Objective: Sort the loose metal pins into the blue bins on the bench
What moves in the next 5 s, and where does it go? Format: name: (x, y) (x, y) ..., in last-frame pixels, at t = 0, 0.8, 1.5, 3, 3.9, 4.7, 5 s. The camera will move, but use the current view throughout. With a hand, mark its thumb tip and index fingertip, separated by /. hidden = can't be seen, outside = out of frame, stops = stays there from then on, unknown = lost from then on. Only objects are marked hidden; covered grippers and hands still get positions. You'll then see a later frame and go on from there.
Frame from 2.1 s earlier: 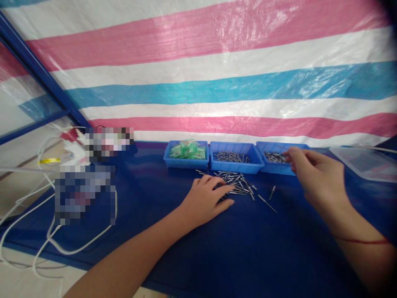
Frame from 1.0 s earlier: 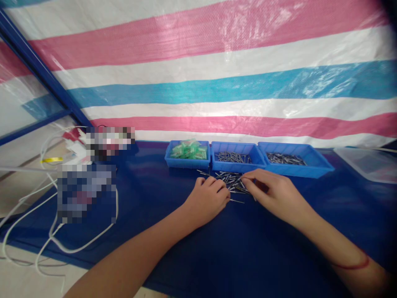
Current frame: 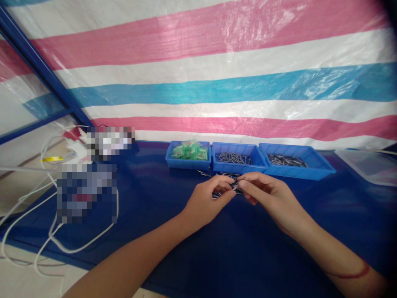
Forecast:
left hand: (236, 194)/(236, 185) (236, 192)/(230, 192) (233, 208)/(231, 204) (231, 187)/(233, 191) (228, 185)/(230, 183) (234, 206)/(237, 192) (231, 203)/(235, 197)
right hand: (240, 183)/(237, 182) (240, 189)/(236, 188) (297, 152)/(291, 157) (228, 196)/(225, 197) (234, 190)/(235, 191) (290, 156)/(289, 157) (273, 164)/(270, 163)

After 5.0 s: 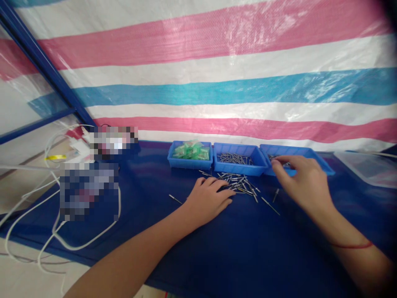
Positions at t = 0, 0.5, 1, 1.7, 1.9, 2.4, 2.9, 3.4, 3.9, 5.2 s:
left hand: (233, 202)/(236, 196) (227, 195)/(231, 194) (233, 196)/(232, 189) (237, 192)/(241, 194) (239, 194)/(241, 194) (235, 189)/(231, 188) (240, 205)/(239, 197) (234, 204)/(235, 203) (230, 197)/(227, 196) (238, 192)/(232, 191)
right hand: (274, 164)/(271, 164) (236, 194)/(229, 192) (238, 190)/(233, 190) (238, 189)/(235, 187) (239, 187)/(237, 187) (240, 191)/(234, 191) (304, 151)/(291, 158) (265, 165)/(259, 169) (245, 183)/(240, 185) (241, 191)/(235, 189)

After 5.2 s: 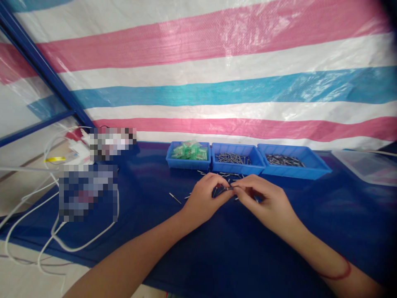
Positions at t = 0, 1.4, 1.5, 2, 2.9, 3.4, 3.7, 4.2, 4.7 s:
pile of loose metal pins: (231, 179) (231, 179) (231, 179) (231, 179) (216, 193) (218, 193) (217, 192) (232, 191) (232, 191)
left hand: (234, 192)/(229, 191) (270, 218)/(272, 220) (263, 224)/(265, 211) (213, 210)/(201, 177) (217, 200)/(218, 188) (215, 200)/(218, 190) (216, 199)/(213, 182) (225, 184)/(227, 175) (221, 179)/(223, 178)
right hand: (237, 190)/(232, 189) (271, 160)/(264, 169) (262, 167)/(258, 172) (239, 217)/(242, 181) (221, 187)/(211, 184) (218, 188)/(215, 188) (221, 184)/(219, 185) (227, 181)/(224, 182) (227, 181)/(222, 188)

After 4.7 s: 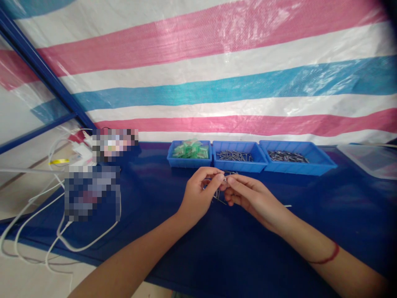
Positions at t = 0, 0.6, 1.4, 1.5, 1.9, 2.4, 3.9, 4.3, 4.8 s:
left hand: (222, 177)/(224, 176) (225, 180)/(228, 181) (227, 194)/(227, 184) (226, 194)/(227, 183) (225, 195)/(226, 185) (222, 183)/(222, 175) (230, 201)/(226, 180) (225, 198)/(223, 181) (225, 195)/(226, 184)
right hand: (227, 179)/(223, 186) (236, 180)/(237, 184) (250, 179)/(244, 175) (238, 194)/(232, 186) (233, 194)/(228, 197) (229, 185)/(224, 181) (294, 149)/(298, 150) (235, 194)/(229, 183) (231, 192)/(227, 195)

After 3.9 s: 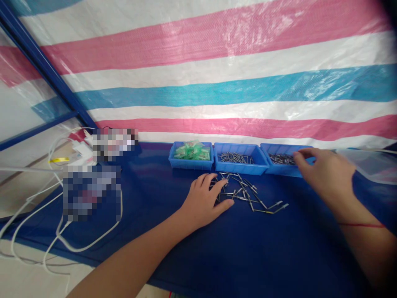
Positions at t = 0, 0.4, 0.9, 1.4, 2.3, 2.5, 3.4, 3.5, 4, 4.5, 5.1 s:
metal pin: hidden hidden hidden (228, 182) (233, 183) (258, 159) hidden hidden hidden hidden hidden
left hand: (233, 203)/(228, 182) (227, 200)/(226, 183) (227, 197)/(228, 186) (227, 183)/(226, 181) (229, 184)/(230, 186) (232, 195)/(231, 183) (227, 200)/(226, 194) (226, 198)/(225, 193) (226, 190)/(226, 182) (225, 182)/(225, 183) (225, 182)/(227, 181)
right hand: (296, 153)/(299, 153) (237, 196)/(231, 185) (234, 193)/(229, 197) (230, 186)/(227, 189) (238, 184)/(239, 187) (267, 161)/(266, 165) (237, 193)/(233, 188) (231, 201)/(226, 194) (231, 193)/(229, 196) (232, 186)/(228, 192) (231, 187)/(227, 189)

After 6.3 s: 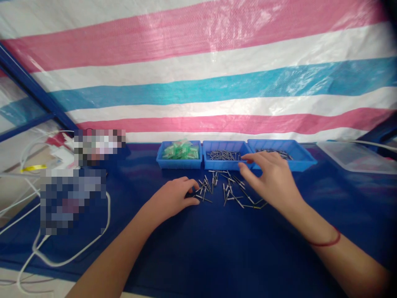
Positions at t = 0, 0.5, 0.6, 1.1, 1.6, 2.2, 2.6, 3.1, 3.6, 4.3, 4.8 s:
metal pin: (200, 198) (193, 196) (197, 186) (218, 186) (217, 189) hidden hidden hidden hidden hidden hidden
left hand: (198, 201)/(200, 192) (190, 196)/(189, 199) (197, 190)/(196, 193) (218, 192)/(218, 190) (221, 195)/(218, 193) (219, 208)/(218, 194) (213, 200)/(214, 200) (212, 202)/(207, 198) (213, 186)/(213, 189) (221, 192)/(221, 194) (216, 187)/(211, 185)
right hand: (242, 166)/(242, 161) (219, 188)/(218, 188) (216, 190)/(215, 187) (222, 184)/(219, 185) (221, 188)/(220, 190) (275, 144)/(269, 150) (246, 160)/(243, 164) (231, 173)/(229, 181) (216, 192)/(212, 187) (220, 187)/(219, 188) (219, 190)/(216, 193)

